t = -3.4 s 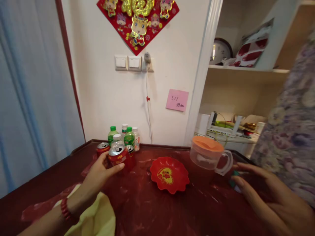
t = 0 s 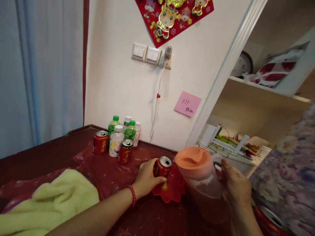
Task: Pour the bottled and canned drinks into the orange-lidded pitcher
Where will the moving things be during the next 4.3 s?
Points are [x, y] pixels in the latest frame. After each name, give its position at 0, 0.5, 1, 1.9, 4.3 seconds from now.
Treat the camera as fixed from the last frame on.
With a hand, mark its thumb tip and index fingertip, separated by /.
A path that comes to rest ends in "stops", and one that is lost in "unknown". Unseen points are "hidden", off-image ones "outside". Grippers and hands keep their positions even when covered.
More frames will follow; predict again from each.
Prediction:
left hand: [164, 179]/[161, 162] [164, 183]/[162, 165] [166, 184]/[162, 164] [167, 185]/[162, 164] [167, 186]/[163, 165]

